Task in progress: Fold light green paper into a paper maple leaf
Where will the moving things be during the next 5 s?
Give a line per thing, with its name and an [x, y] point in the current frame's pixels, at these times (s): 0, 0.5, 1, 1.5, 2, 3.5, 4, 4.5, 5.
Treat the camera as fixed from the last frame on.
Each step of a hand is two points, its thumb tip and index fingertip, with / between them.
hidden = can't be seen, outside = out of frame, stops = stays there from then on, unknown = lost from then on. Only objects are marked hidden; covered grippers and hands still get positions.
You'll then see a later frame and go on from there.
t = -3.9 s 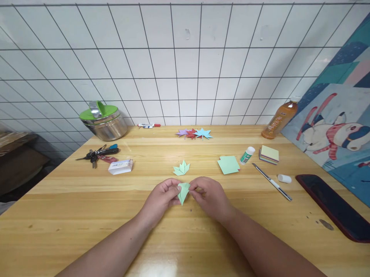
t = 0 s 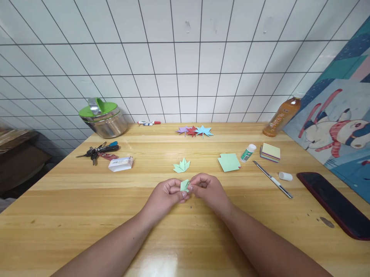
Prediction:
small folded light green paper piece: [184, 185] [184, 184] [186, 186] [186, 188] [191, 189] [187, 183] [191, 194] [191, 195] [184, 182]
left hand: [190, 192]/[187, 187] [187, 190]/[185, 187] [190, 188]/[189, 189] [189, 189]/[186, 195] [191, 192]/[191, 199] [189, 187]/[189, 191] [189, 196]/[187, 202] [191, 195]/[189, 202] [186, 184]/[185, 189]
right hand: [188, 188]/[192, 187] [189, 187]/[189, 178] [189, 186]/[189, 186] [186, 190]/[190, 189] [192, 182]/[199, 189] [192, 181]/[195, 186] [189, 184]/[190, 188] [191, 186]/[193, 188] [192, 191]/[184, 177]

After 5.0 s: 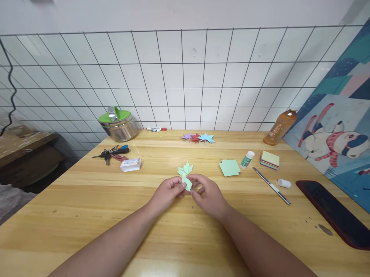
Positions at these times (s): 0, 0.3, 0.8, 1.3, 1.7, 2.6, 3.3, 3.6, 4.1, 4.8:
small folded light green paper piece: [187, 183] [187, 184] [187, 186] [188, 186] [189, 186] [190, 185] [191, 183] [192, 189] [205, 185] [205, 185]
light green multi-pointed paper leaf: [185, 169] [185, 169] [185, 169] [185, 169] [185, 169] [185, 169] [185, 169] [185, 169] [188, 173] [189, 190]
left hand: [189, 184]/[187, 189] [189, 186]/[189, 188] [192, 191]/[189, 193] [189, 190]/[189, 189] [189, 194]/[193, 187] [190, 187]/[189, 193] [189, 187]/[188, 190] [191, 191]/[189, 195] [189, 191]/[190, 175] [184, 193]/[189, 190]
right hand: [194, 192]/[187, 178] [193, 187]/[190, 183] [192, 188]/[193, 180] [191, 188]/[193, 189] [193, 186]/[195, 188] [189, 190]/[192, 186] [190, 188]/[193, 179] [188, 189]/[191, 190] [212, 172]/[214, 165] [240, 159]/[247, 155]

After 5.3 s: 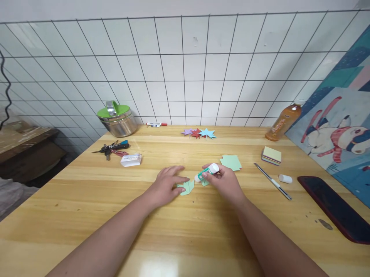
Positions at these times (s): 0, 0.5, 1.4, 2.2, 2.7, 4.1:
green and white glue stick: [207, 172] [197, 180] [203, 173] [194, 184] [198, 180] [250, 149]
right hand: [203, 174]/[203, 170] [193, 184]/[196, 183] [198, 177]/[200, 174] [189, 189]/[193, 188] [194, 183]/[195, 181] [244, 153]/[247, 149]

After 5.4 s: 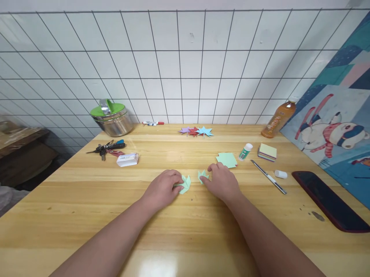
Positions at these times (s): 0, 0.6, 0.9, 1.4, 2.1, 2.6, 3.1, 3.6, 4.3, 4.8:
small folded light green paper piece: [202, 176] [204, 183] [206, 186] [201, 183] [193, 184] [193, 186] [193, 186] stops
light green multi-pointed paper leaf: [184, 184] [187, 187] [188, 188] [188, 189] stops
left hand: [181, 186]/[185, 185] [185, 189]/[188, 187] [185, 190]/[189, 188] [186, 191]/[190, 185] [186, 190]/[190, 187] [187, 190]/[190, 187] [188, 191]/[189, 188] [187, 191]/[189, 188] [187, 190]/[193, 188] [189, 197]/[195, 192]
right hand: [204, 176]/[209, 172] [205, 184]/[207, 182] [206, 189]/[208, 185] [201, 183]/[200, 178] [195, 184]/[198, 184] [196, 184]/[201, 188] stops

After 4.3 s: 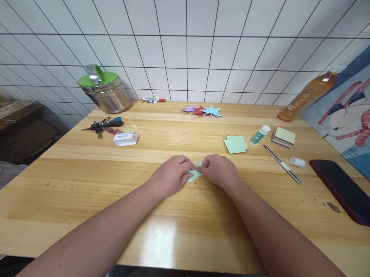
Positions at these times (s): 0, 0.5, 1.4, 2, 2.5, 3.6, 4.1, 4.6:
small folded light green paper piece: [198, 168] [198, 167] [197, 166] [199, 173] [197, 177] [190, 170] [190, 167] [196, 163]
light green multi-pointed paper leaf: [193, 175] [193, 174] [191, 170] [192, 173] [189, 175] [184, 169] [183, 166] [187, 158]
left hand: [190, 173]/[197, 171] [192, 181]/[199, 176] [191, 186]/[200, 179] [190, 186]/[200, 181] [194, 182]/[196, 170] [188, 171]/[189, 172] [186, 168]/[190, 161] [190, 165]/[187, 151]
right hand: [199, 168]/[204, 170] [198, 168]/[205, 169] [197, 164]/[205, 167] [197, 160]/[204, 164] [200, 174]/[201, 171] [194, 170]/[194, 171] [193, 169]/[192, 167] [199, 162]/[199, 163]

